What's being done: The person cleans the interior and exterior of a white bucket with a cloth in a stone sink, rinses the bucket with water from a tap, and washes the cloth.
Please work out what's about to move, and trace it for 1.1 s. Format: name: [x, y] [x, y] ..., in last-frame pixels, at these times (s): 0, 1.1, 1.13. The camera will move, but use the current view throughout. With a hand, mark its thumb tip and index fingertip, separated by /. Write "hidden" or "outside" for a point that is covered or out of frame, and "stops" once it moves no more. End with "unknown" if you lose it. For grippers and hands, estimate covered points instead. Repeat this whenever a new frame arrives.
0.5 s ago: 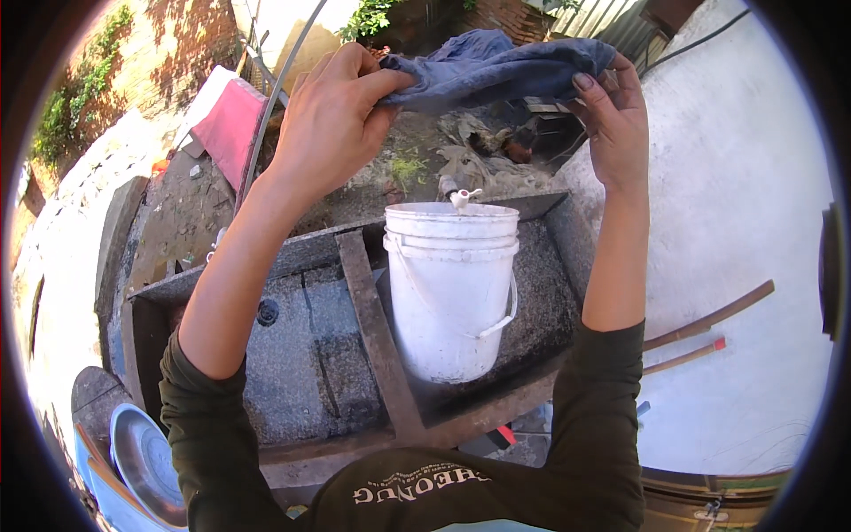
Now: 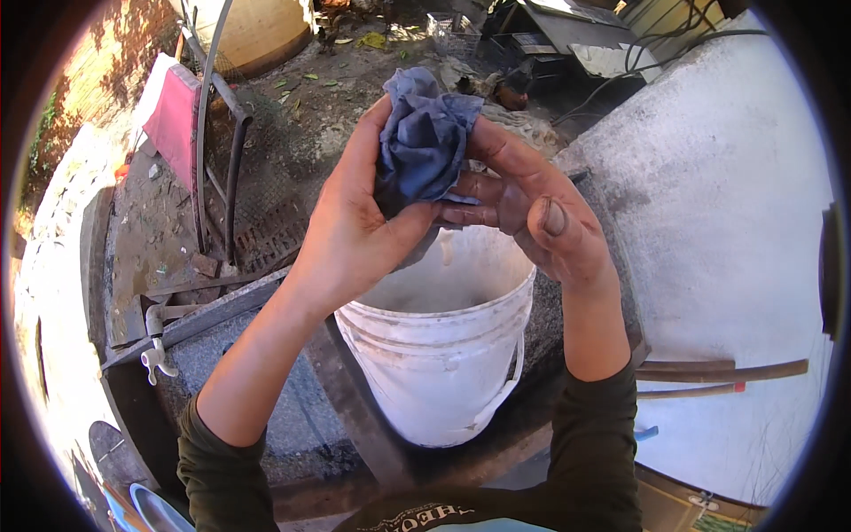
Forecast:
blue cloth: [425, 140] [409, 302] [409, 302]
left hand: [425, 207]/[395, 102] [449, 227]/[453, 226] [446, 228]/[453, 228]
right hand: [528, 209]/[478, 126] [476, 327]/[485, 301] [474, 325]/[485, 302]

